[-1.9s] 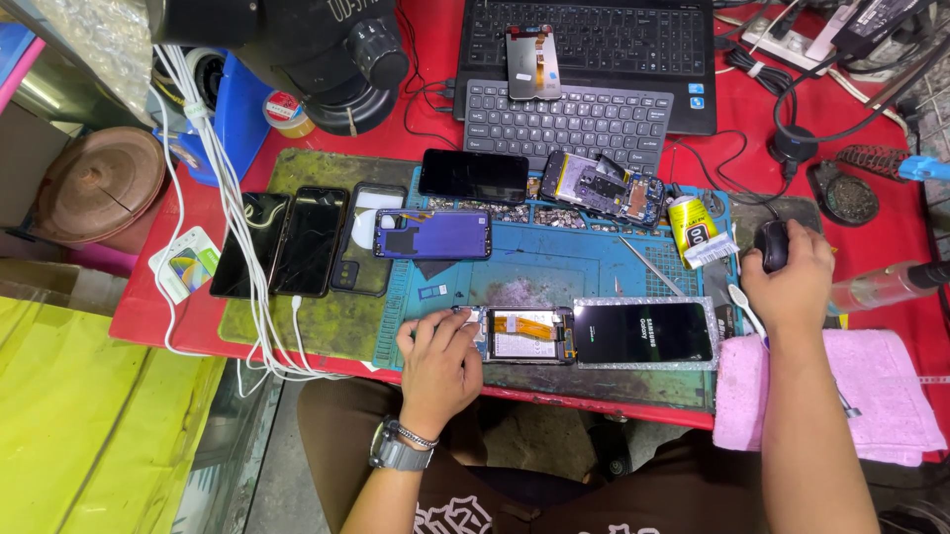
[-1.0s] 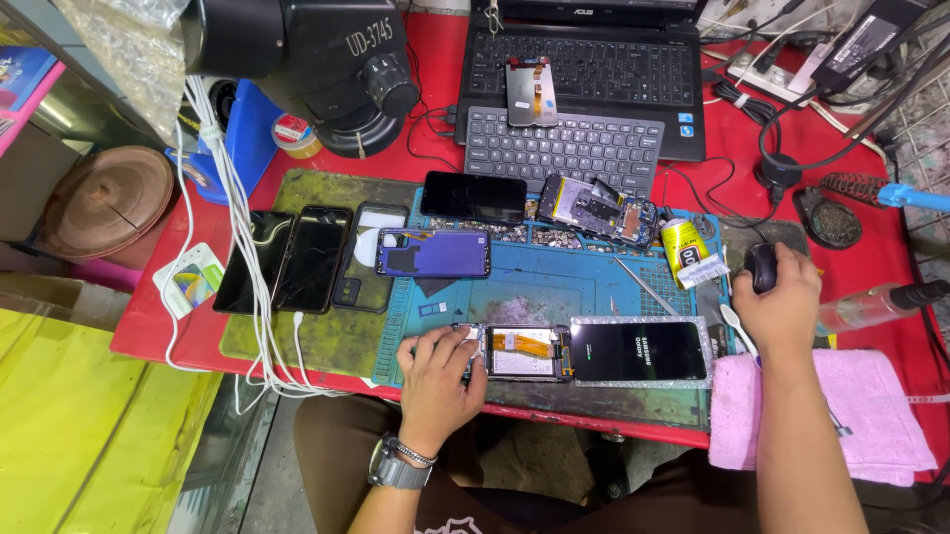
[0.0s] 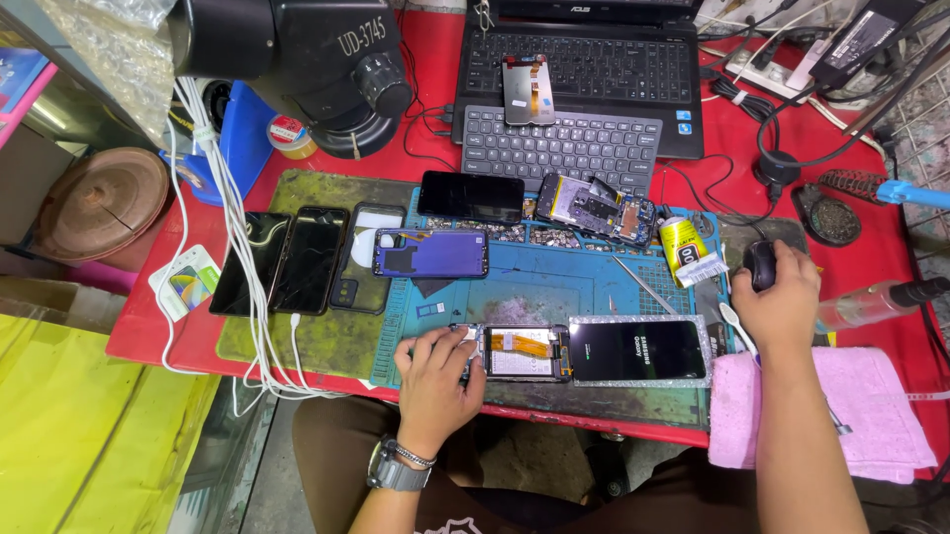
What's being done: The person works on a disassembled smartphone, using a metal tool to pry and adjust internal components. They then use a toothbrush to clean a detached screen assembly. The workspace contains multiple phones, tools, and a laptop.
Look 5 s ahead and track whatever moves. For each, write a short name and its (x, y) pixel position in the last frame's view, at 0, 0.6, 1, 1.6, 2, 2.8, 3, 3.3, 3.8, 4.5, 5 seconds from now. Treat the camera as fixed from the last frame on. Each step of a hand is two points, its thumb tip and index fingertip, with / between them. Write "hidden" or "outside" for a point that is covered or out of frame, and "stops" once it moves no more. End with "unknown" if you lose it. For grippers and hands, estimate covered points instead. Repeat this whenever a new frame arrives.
white and purple toothbrush: (747, 343) (747, 343) (747, 343) (747, 343) (747, 343) (747, 343) (747, 343) (747, 343) (765, 362) outside (942, 286)
right hand: (747, 273)/(778, 243) (747, 273)/(778, 243) (747, 273)/(779, 242) (747, 273)/(778, 242) (747, 272)/(780, 243) (747, 270)/(783, 238) (758, 261)/(786, 239) (799, 264)/(805, 247) (803, 340)/(809, 335) outside (945, 266)/(920, 262)

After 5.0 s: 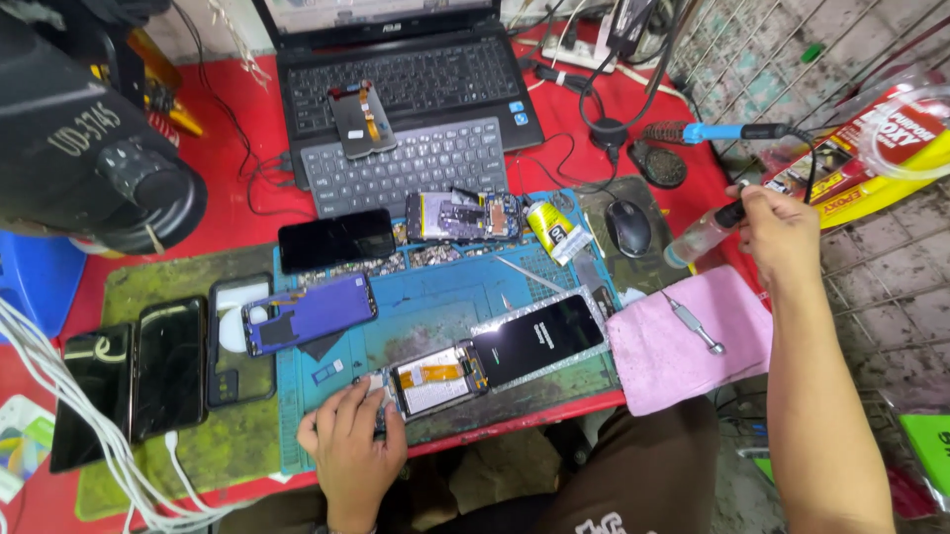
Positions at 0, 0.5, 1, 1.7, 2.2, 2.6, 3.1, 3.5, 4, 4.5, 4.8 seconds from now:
white and purple toothbrush: (754, 205) hidden hidden hidden (744, 212) (741, 243) (763, 258) (772, 289) (672, 381) (553, 419) (562, 400)
purple phone back cover: (310, 313) (310, 313) (310, 313) (310, 313) (310, 313) (310, 313) (310, 313) (312, 313) (436, 462) (486, 466) (494, 452)
left hand: (391, 406)/(384, 395) (389, 408)/(383, 399) (390, 409)/(383, 398) (392, 408)/(385, 398) (391, 410)/(385, 398) (390, 410)/(385, 397) (363, 413)/(365, 398) (275, 359)/(288, 345) (362, 520)/(380, 498) (445, 524)/(458, 509) (456, 508)/(465, 501)
right hand: (750, 188)/(733, 190) (772, 184)/(765, 205) (749, 193)/(732, 201) (747, 193)/(728, 195) (746, 186)/(725, 196) (693, 231)/(707, 227) (711, 241)/(743, 223) (749, 283)/(740, 278) (661, 398)/(654, 385) (582, 438)/(554, 414) (595, 425)/(567, 403)

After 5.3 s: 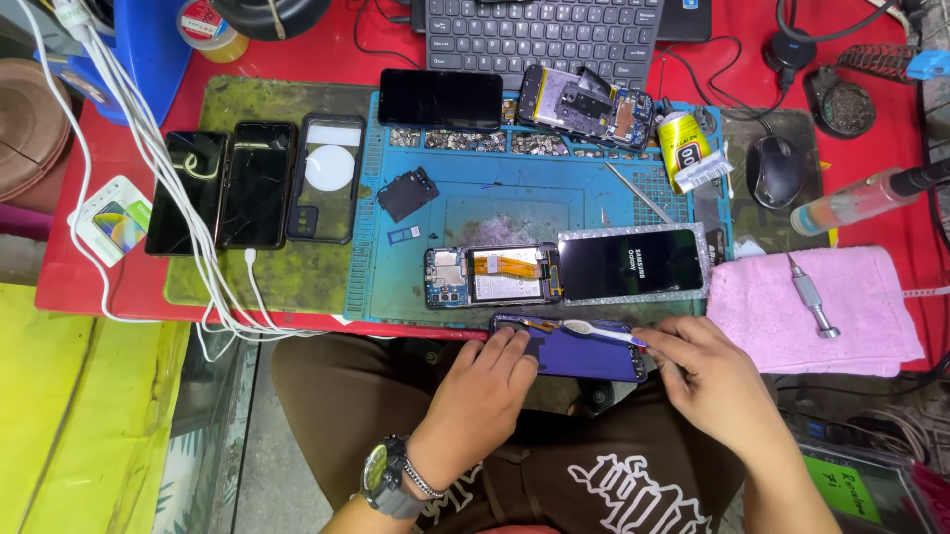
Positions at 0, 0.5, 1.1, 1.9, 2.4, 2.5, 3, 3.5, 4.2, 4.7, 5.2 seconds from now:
white and purple toothbrush: (623, 337) (610, 325) (609, 323) (586, 322) (607, 323) (612, 324) (609, 322) (610, 322) (625, 323) (626, 325) (646, 328)
right hand: (662, 356)/(636, 334) (656, 344)/(618, 323) (643, 337)/(611, 322) (625, 336)/(597, 321) (650, 340)/(617, 323) (652, 339)/(618, 323) (642, 338)/(612, 323) (643, 335)/(613, 319) (656, 343)/(631, 323) (665, 345)/(634, 324) (684, 351)/(655, 327)

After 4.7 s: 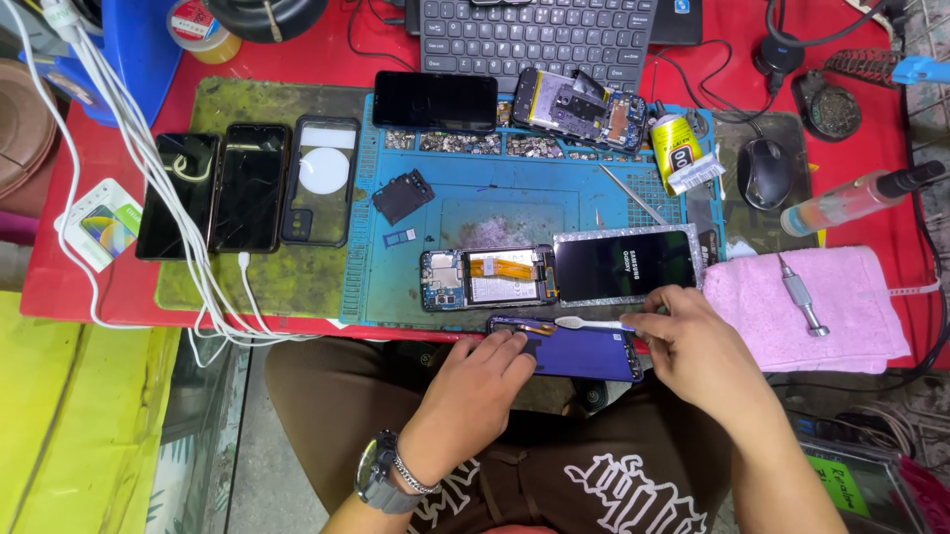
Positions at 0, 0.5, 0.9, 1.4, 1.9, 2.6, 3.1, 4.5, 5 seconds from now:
white and purple toothbrush: (617, 323) (638, 326) (635, 329) (662, 328) (614, 328) (595, 325) (594, 325) (554, 326) (604, 322)
right hand: (656, 342)/(626, 322) (674, 348)/(647, 325) (675, 346)/(650, 325) (691, 346)/(664, 325) (650, 343)/(623, 324) (628, 339)/(603, 324) (623, 340)/(600, 325) (586, 335)/(565, 322) (640, 338)/(616, 318)

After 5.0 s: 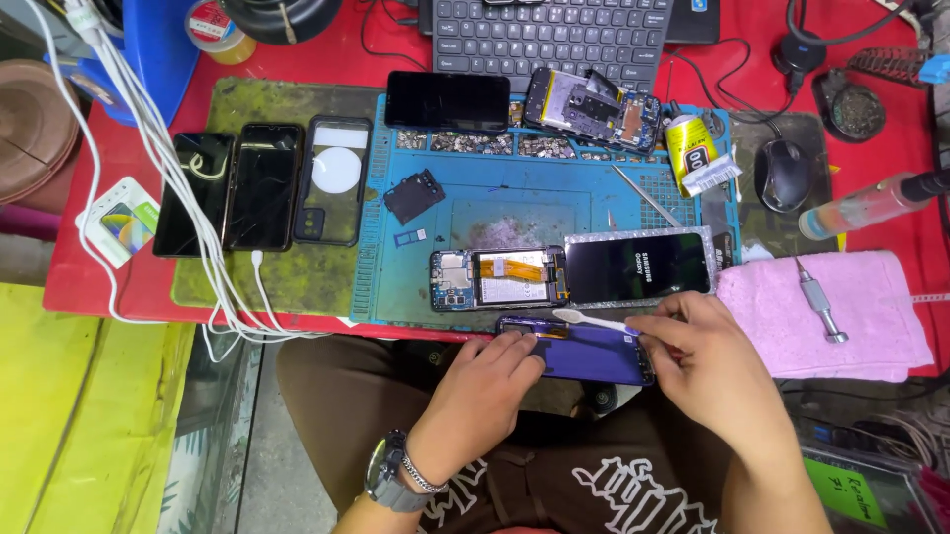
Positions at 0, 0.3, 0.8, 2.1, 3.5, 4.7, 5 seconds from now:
white and purple toothbrush: (615, 325) (629, 323) (604, 326) (605, 325) (623, 327) (698, 364) (690, 369)
purple phone back cover: (573, 350) (574, 348) (570, 345) (570, 346) (573, 348) (565, 339) (560, 324)
left hand: (499, 389)/(534, 370) (509, 381)/(536, 366) (518, 368)/(539, 359) (521, 373)/(538, 365) (507, 384)/(536, 368) (515, 371)/(524, 370) (502, 350)/(516, 349)
right hand: (651, 341)/(627, 321) (661, 342)/(639, 320) (637, 338)/(612, 323) (628, 340)/(607, 323) (651, 341)/(626, 322) (724, 379)/(708, 359) (716, 385)/(699, 365)

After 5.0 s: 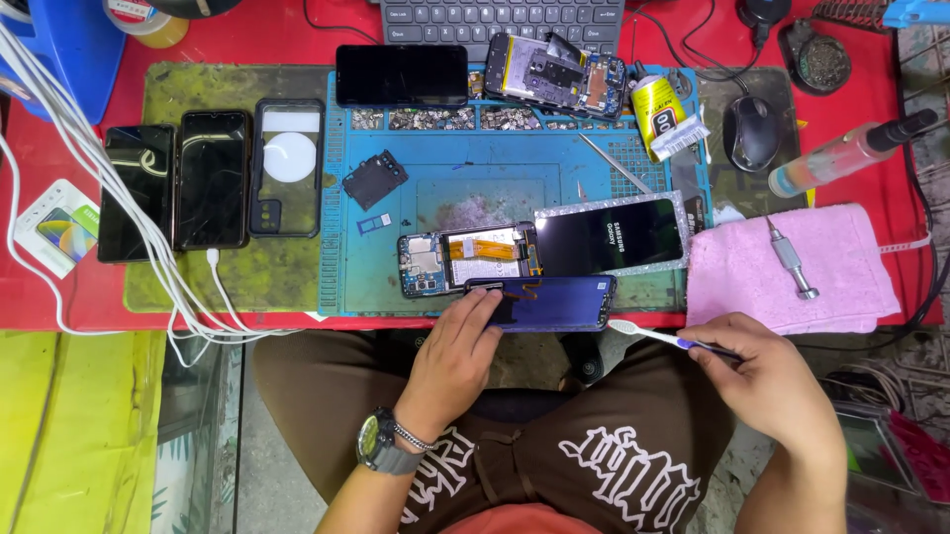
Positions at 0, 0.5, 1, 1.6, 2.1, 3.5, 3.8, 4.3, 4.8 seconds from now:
white and purple toothbrush: (671, 340) (666, 330) (659, 336) (636, 350) (631, 352) (654, 356) (638, 350) (639, 358) (644, 360)
purple phone back cover: (539, 304) (533, 319) (540, 336) (558, 333) (566, 336) stops
left hand: (481, 335)/(495, 332) (491, 361)/(496, 360) (523, 394)/(527, 388) (575, 374)/(575, 383) (594, 385)/(586, 391) (597, 401)/(591, 399) (595, 397)/(592, 394) (588, 391)/(587, 393) (587, 390)/(587, 390)
right hand: (697, 353)/(680, 334) (686, 350)/(674, 326) (677, 362)/(667, 333) (653, 388)/(640, 358) (643, 393)/(634, 358) (674, 388)/(657, 365) (653, 376)/(642, 357) (646, 387)/(636, 378) (658, 389)/(644, 369)

